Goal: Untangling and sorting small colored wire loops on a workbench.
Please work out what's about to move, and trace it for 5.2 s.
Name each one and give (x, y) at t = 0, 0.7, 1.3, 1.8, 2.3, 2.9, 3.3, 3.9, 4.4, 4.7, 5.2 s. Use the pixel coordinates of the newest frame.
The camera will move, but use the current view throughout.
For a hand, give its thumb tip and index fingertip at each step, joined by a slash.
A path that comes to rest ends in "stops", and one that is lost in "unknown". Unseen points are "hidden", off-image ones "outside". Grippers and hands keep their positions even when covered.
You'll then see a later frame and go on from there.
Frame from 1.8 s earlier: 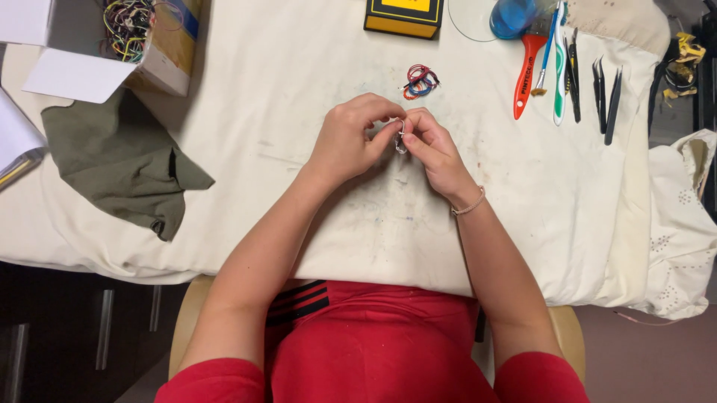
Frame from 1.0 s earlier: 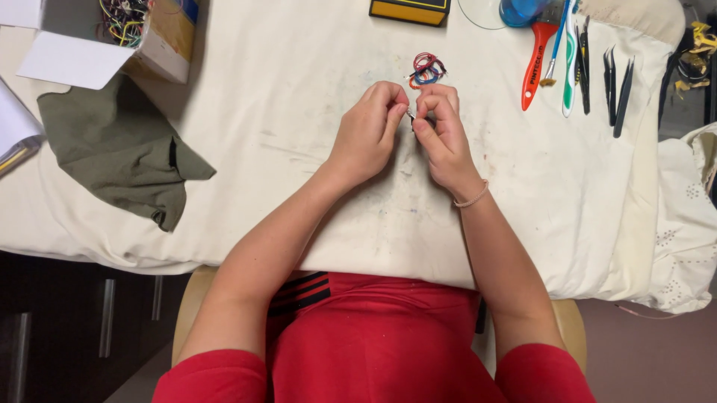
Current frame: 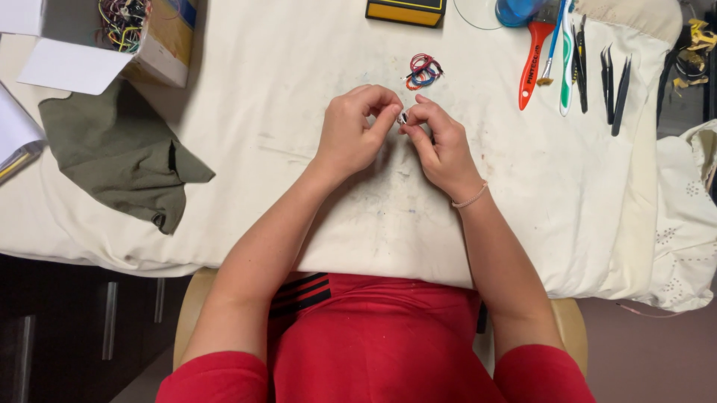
left hand: (398, 107)/(401, 108) (410, 115)/(412, 110) (404, 113)/(409, 117) (401, 106)/(409, 111) (401, 108)/(411, 111) (400, 103)/(410, 102) (402, 107)/(409, 111) (403, 110)/(410, 109) (405, 117)/(414, 112) (404, 119)/(405, 116) (400, 107)/(403, 116)
right hand: (405, 123)/(409, 126) (420, 109)/(424, 107) (417, 111)/(419, 108) (422, 113)/(421, 115) (419, 113)/(420, 94) (419, 116)/(417, 115) (421, 117)/(417, 120) (417, 116)/(422, 103) (422, 111)/(421, 112) (415, 117)/(415, 116) (415, 119)/(422, 119)

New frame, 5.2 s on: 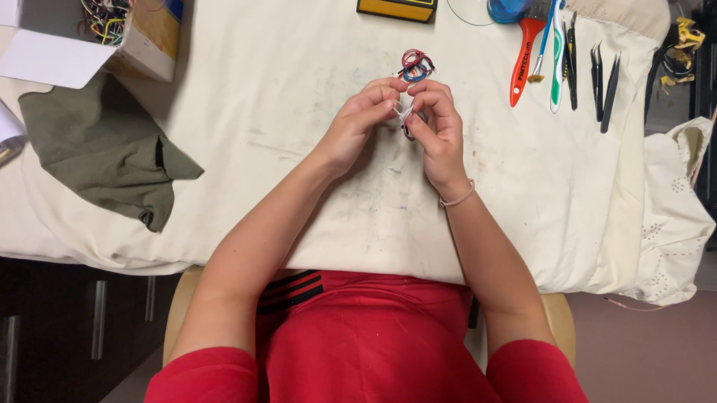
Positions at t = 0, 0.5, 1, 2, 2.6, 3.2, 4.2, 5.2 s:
white jumper wire: (402, 110) (402, 103) (418, 91) (408, 99) (399, 104) (401, 100) (396, 116) (399, 112)
left hand: (391, 101)/(394, 110) (374, 79)/(380, 89) (393, 99)/(392, 87) (402, 107)/(403, 102) (393, 104)/(396, 105) (388, 106)/(388, 105) (393, 106)/(393, 113) (388, 101)/(390, 110)
right hand: (406, 113)/(413, 114) (411, 114)/(414, 112) (426, 99)/(424, 109) (409, 107)/(405, 114) (407, 106)/(405, 102) (412, 106)/(415, 91) (405, 106)/(401, 108) (431, 102)/(434, 105)

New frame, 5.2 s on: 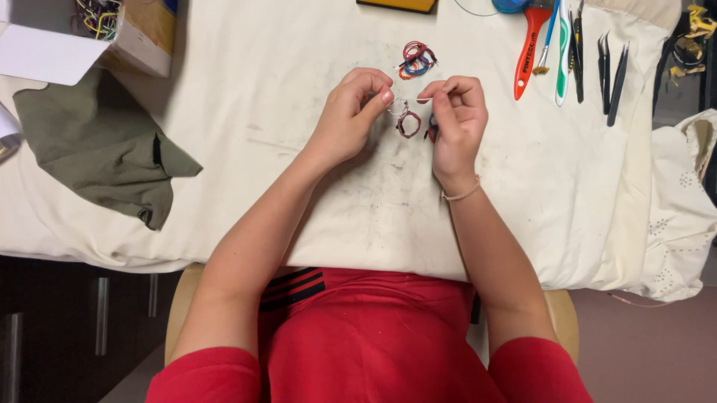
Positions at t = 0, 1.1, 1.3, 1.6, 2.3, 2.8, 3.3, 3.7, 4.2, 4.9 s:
left hand: (390, 93)/(392, 102) (410, 112)/(411, 113) (409, 110)/(410, 115) (397, 93)/(394, 108) (399, 93)/(407, 87) (393, 97)/(393, 98) (396, 99)/(398, 100) (399, 100)/(400, 102) (386, 98)/(400, 102) (398, 105)/(403, 101)
right hand: (434, 93)/(437, 97) (416, 99)/(436, 57) (410, 104)/(433, 59) (401, 108)/(425, 73) (404, 108)/(404, 111) (408, 105)/(405, 105) (412, 104)/(416, 109) (414, 103)/(416, 106) (414, 110)/(419, 118) (401, 109)/(408, 111)

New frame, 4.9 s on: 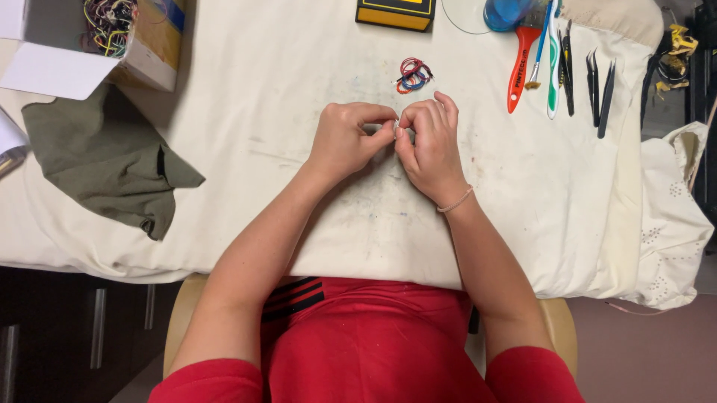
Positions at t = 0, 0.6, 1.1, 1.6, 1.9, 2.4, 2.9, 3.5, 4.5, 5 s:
white jumper wire: (397, 127) (392, 119) (411, 115) (378, 126) (391, 123) (403, 115) (399, 123) (388, 110) (398, 122) (390, 123)
left hand: (394, 120)/(399, 117) (392, 127)/(386, 127) (370, 106)/(375, 105) (372, 90)/(373, 95) (391, 104)/(385, 93) (394, 111)/(396, 121) (397, 133)/(400, 130) (381, 114)/(388, 108) (380, 129)/(385, 129) (387, 121)/(398, 112)
right hand: (397, 125)/(403, 126) (399, 122)/(401, 125) (423, 120)/(416, 123) (393, 142)/(391, 148) (399, 120)/(399, 120) (408, 114)/(424, 113) (410, 114)/(408, 113) (397, 124)/(400, 121) (412, 119)/(408, 114) (395, 132)/(394, 126)

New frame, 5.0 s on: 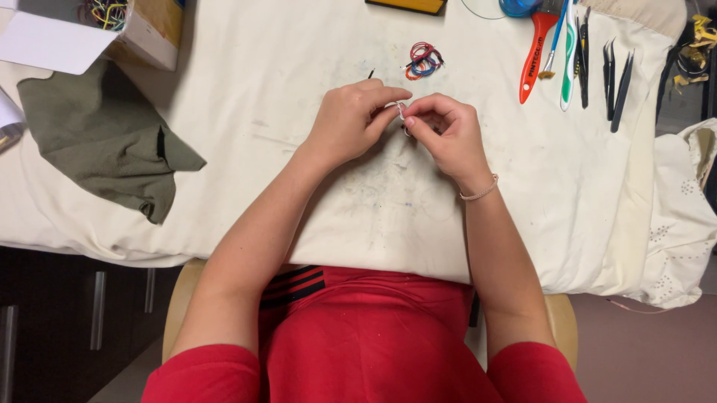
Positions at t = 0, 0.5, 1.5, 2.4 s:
white jumper wire: (400, 109) (412, 108) (420, 112) (411, 103)
left hand: (396, 106)/(408, 97) (404, 108)/(397, 127) (419, 125)/(408, 138) (399, 97)/(405, 95)
right hand: (405, 118)/(404, 112) (427, 101)/(420, 105) (438, 96)/(450, 87) (430, 102)/(421, 78)

